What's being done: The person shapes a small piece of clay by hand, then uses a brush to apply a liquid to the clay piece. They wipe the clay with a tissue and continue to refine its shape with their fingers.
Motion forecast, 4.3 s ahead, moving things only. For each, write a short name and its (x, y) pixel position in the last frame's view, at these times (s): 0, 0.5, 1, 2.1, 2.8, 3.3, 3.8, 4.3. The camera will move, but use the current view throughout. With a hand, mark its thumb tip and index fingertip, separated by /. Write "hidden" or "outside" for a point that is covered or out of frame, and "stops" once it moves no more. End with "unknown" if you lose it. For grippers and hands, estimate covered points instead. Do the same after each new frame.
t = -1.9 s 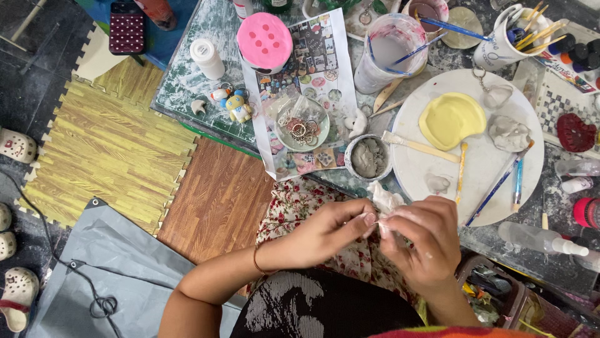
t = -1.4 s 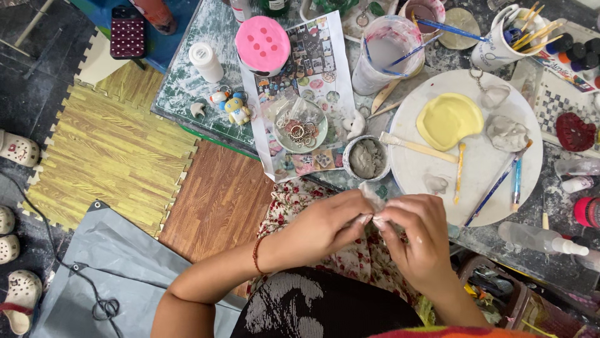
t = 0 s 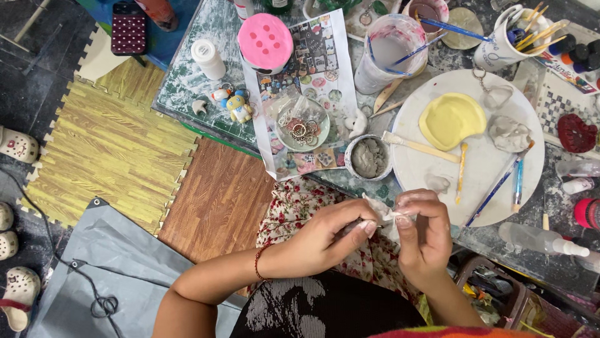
crumpled white tissue: (386, 217) (376, 170) (378, 199) (480, 146) (470, 38) (484, 69) (533, 197) (527, 210)
long blue paintbrush with red tip: (454, 28) (454, 28) (454, 28) (454, 28) (447, 20) (467, 37) (508, 172) (500, 185)
small metal keychain with eye pin: (382, 220) (376, 237) hidden hidden hidden hidden hidden (373, 180)
left hand: (370, 231)/(375, 227) (368, 233)/(371, 248) (375, 79)/(375, 69) (421, 37)/(417, 32) (333, 138)/(333, 143) (349, 149)/(348, 153) (362, 175)/(362, 175) (368, 184)/(370, 180)
right hand: (400, 217)/(407, 210) (390, 178)/(399, 173) (390, 200)/(397, 197) (463, 135)/(474, 122) (457, 23)/(465, 16) (472, 41)/(477, 39) outside (587, 198)/(587, 198)

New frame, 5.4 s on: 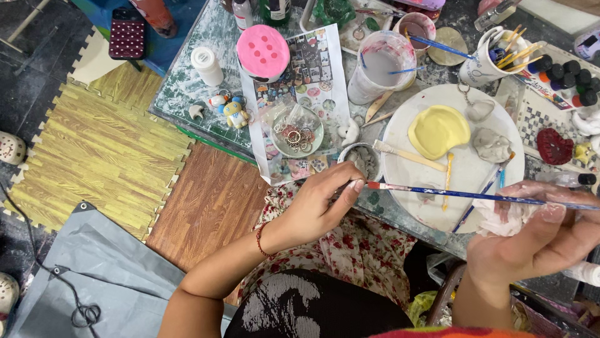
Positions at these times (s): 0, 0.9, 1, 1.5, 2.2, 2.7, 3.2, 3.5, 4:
crumpled white tissue: (502, 216) (499, 212) (498, 213) (493, 206) (496, 206) (494, 79) (471, 146) (424, 236) (408, 242)
long blue paintbrush with red tip: (483, 196) (482, 192) (482, 192) (475, 185) (475, 186) (490, 25) (446, 47) stops
small metal keychain with eye pin: (364, 183) (363, 181) (363, 181) (362, 179) (362, 177) (370, 194) (380, 213) (387, 226) (387, 227)
left hand: (361, 188)/(362, 186) (362, 187)/(363, 185) (361, 187)/(363, 184) (360, 185)/(362, 184) (361, 184)/(364, 182) (357, 178)/(357, 179) (362, 205)/(365, 218) (378, 223)/(376, 238) (385, 232)/(387, 233)
right hand: (550, 207)/(549, 202) (550, 198)/(546, 195) (551, 198)/(545, 197) (538, 190)/(536, 192) (541, 192)/(540, 193) (529, 28)/(537, 23) (474, 149)/(483, 128) (427, 233)/(443, 225) (404, 236)/(423, 232)

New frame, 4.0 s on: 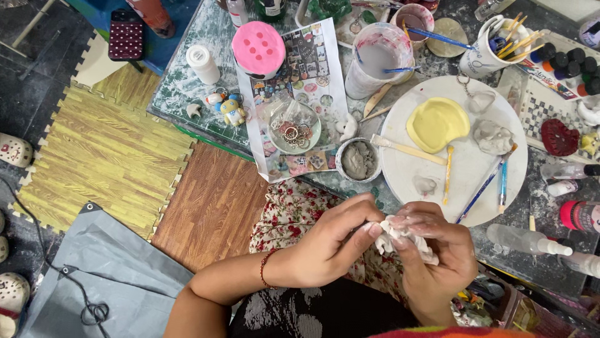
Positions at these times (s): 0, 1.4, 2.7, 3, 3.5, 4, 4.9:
crumpled white tissue: (403, 239) (382, 220) (378, 216) (379, 213) (376, 224) (378, 219) (400, 250)
small metal keychain with eye pin: (382, 224) (385, 208) (379, 203) (375, 204) (375, 213) (378, 207) (381, 220)
left hand: (378, 230)/(381, 231) (380, 214)/(379, 214) (370, 215)/(364, 208) (370, 211)/(364, 218) (367, 225)/(361, 211) (371, 211)/(364, 228) (372, 218)/(366, 236)
right hand: (399, 234)/(418, 229) (387, 212)/(399, 205) (382, 210)/(385, 199) (384, 213)/(384, 202) (380, 219)/(383, 207) (384, 218)/(384, 207) (407, 219)/(405, 217)

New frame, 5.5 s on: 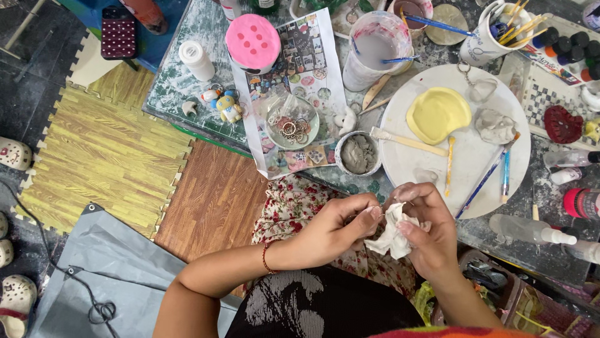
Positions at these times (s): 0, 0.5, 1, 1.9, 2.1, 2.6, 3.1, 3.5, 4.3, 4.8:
crumpled white tissue: (394, 234) (394, 238) (394, 227) (355, 93) (327, 76) stops
small metal keychain with eye pin: (382, 212) (395, 210) (367, 206) hidden hidden (425, 211) (435, 206) (441, 214) (470, 185) (459, 181)
left hand: (377, 216)/(371, 228) (380, 235)/(373, 231) (367, 209)/(365, 214) (334, 189)/(342, 207) (341, 188)/(348, 198) (427, 210)/(432, 212) (427, 206)/(434, 199) (431, 217)/(434, 208) (426, 189)/(436, 164) (428, 186)/(442, 159)
right hand: (403, 223)/(405, 203) (401, 217)/(411, 211) (406, 217)/(422, 212) (352, 118)/(362, 94) (367, 167)/(367, 145) (419, 220)/(421, 211) (436, 216)/(444, 211) (440, 216)/(445, 208) (461, 184)/(469, 177) (452, 180)/(459, 174)

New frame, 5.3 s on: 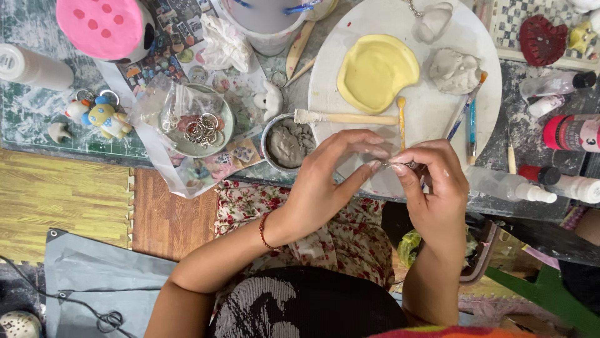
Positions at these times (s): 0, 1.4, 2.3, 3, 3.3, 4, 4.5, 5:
small metal keychain with eye pin: (401, 164) (391, 169) (397, 183) (401, 189) (400, 189) (398, 201) (386, 217) (376, 229)
left hand: (373, 170)/(376, 138) (379, 178)/(381, 157) (386, 194)/(385, 177) (386, 195)/(383, 179) (385, 197)/(382, 179) (384, 210)/(381, 192) (372, 225)/(376, 210) (361, 237)/(364, 224)
right hand: (395, 162)/(402, 155) (397, 172)/(404, 161) (407, 186)/(413, 173) (398, 193)/(412, 177) (397, 193)/(409, 179) (401, 202)/(408, 193) (393, 215)/(398, 215) (385, 233)/(386, 224)

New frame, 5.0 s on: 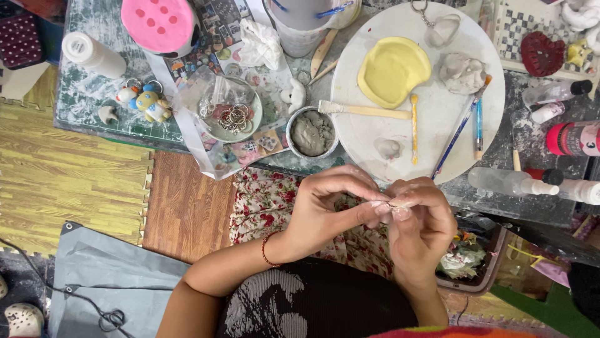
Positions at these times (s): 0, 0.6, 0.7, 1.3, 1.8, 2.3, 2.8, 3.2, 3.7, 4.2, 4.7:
small metal keychain with eye pin: (391, 205) (383, 209) (382, 210) (381, 218) (383, 218) (382, 223) (379, 229) (379, 229) (378, 230) (380, 229) (380, 221)
left hand: (377, 211)/(380, 199) (376, 213)/(373, 199) (375, 213)/(371, 200) (377, 223)/(371, 207) (377, 225)/(369, 208) (376, 224)/(368, 212) (373, 234)/(365, 218) (373, 239)/(365, 218) (373, 239)/(367, 219) (371, 238)/(366, 221) (370, 226)/(369, 211)
right hand: (399, 209)/(400, 202) (383, 204)/(393, 202) (382, 204)/(393, 203) (384, 211)/(393, 211) (384, 217)/(394, 208) (383, 221)/(391, 221) (382, 228)/(386, 227) (383, 229)/(387, 227) (382, 228)/(386, 229) (383, 229)/(387, 230) (383, 221)/(396, 217)

